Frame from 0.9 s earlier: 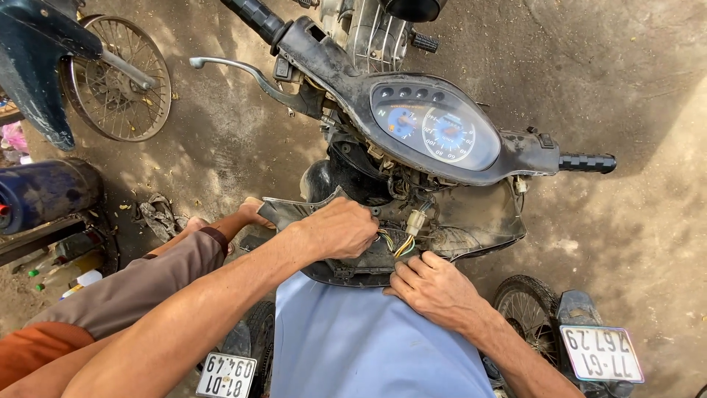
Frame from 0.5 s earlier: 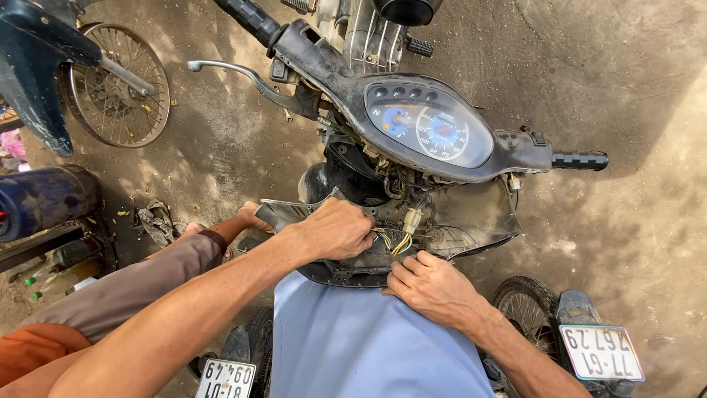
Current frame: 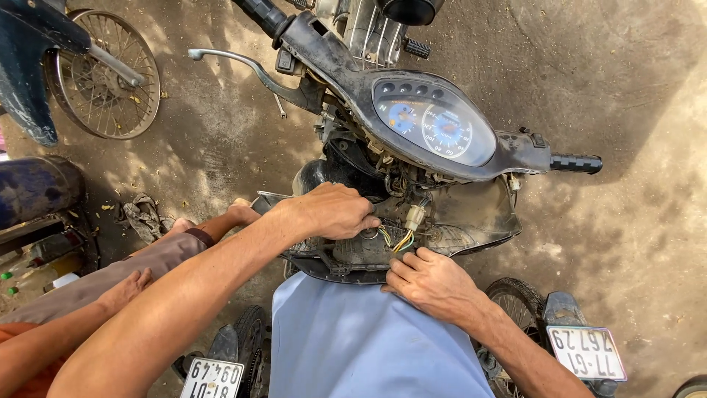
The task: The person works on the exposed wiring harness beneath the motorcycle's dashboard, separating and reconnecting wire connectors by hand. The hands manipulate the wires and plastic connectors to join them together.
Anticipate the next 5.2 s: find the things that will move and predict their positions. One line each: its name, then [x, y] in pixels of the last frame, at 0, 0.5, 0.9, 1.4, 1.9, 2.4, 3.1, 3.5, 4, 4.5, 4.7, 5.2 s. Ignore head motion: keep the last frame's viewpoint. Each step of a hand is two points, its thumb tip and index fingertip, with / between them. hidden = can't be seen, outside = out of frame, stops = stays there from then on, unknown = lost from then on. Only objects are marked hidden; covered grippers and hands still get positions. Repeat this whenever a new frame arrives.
black plastic headlight cowl: [384, 238] [382, 237] [367, 244] [371, 256] [383, 249] [379, 250] [394, 246] [390, 242] [380, 244] [376, 240] stops
colored wire bundle with white connector: [402, 238] [406, 237] [398, 221] [403, 216] [409, 208] [408, 211] [413, 241] [412, 243] [380, 233] [373, 226] [374, 227] [387, 240]
left hand: [380, 223]/[353, 225] [359, 209]/[354, 211] [370, 217]/[371, 210] [380, 219]/[373, 210] [389, 223]/[380, 217] [389, 222]/[376, 220] [383, 232]/[383, 235] [380, 225]/[378, 229] [374, 225]/[374, 231] [369, 222]/[369, 230] stops
right hand: [386, 286]/[397, 279] [383, 286]/[399, 280] [370, 280]/[391, 269] [380, 268]/[400, 262] [396, 260]/[402, 251] [393, 259]/[402, 252] [400, 291]/[401, 293] [393, 287]/[401, 271] [394, 231]/[391, 229] [379, 229]/[381, 227] [383, 234]/[384, 227] [378, 227]/[379, 229]

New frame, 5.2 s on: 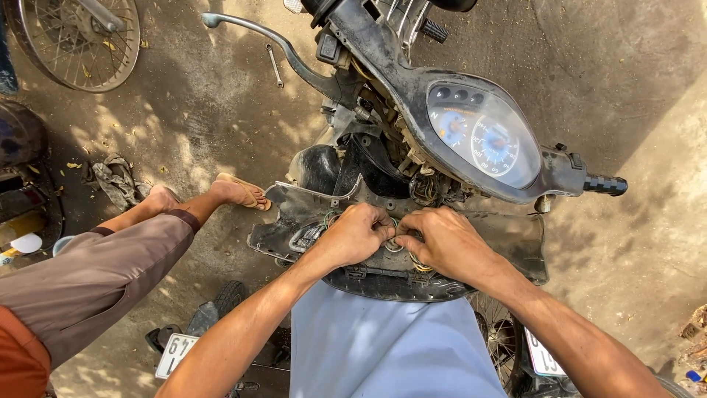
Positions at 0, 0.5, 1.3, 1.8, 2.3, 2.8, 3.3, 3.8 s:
colored wire bundle with white connector: [411, 253] [415, 259] [418, 261] [427, 260] [426, 250] [422, 251] stops
left hand: [393, 230]/[389, 240] [391, 230]/[389, 242] [393, 232]/[392, 239] [386, 243]/[396, 227] [391, 234]/[390, 239] [391, 245]/[389, 228] [385, 243]/[376, 237] [384, 239]/[381, 239]
right hand: [404, 240]/[403, 240] [398, 237]/[411, 245] [397, 239]/[411, 247] [457, 305]/[465, 294] [404, 299]/[409, 293] [414, 296]/[415, 300] stops

